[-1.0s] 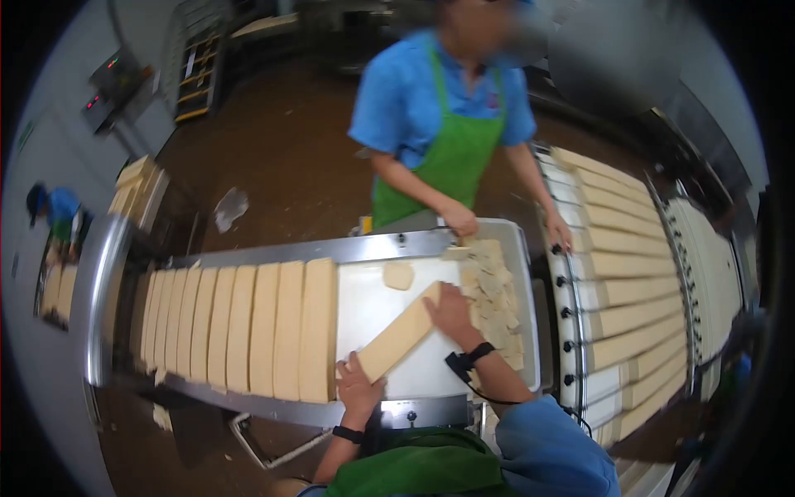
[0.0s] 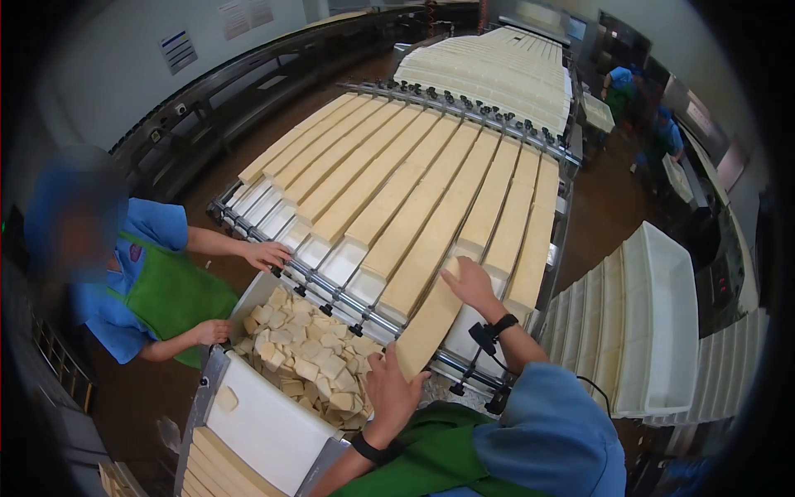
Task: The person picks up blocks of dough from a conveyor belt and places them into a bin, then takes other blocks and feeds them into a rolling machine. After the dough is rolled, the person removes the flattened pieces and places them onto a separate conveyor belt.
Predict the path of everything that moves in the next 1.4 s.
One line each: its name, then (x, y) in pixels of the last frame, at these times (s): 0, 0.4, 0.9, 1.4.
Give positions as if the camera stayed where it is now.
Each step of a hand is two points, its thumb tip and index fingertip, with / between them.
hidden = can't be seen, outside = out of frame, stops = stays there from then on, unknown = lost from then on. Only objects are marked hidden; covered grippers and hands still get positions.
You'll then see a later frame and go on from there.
long rectangular pale dough block: (430, 322) (428, 321) (439, 308) (447, 291)
left hand: (423, 376)/(391, 345) (425, 362)/(396, 335) (419, 341)/(409, 313) (385, 364)/(381, 328)
right hand: (440, 271)/(457, 263) (435, 272)/(459, 254) (423, 330)/(435, 295) (418, 350)/(404, 340)

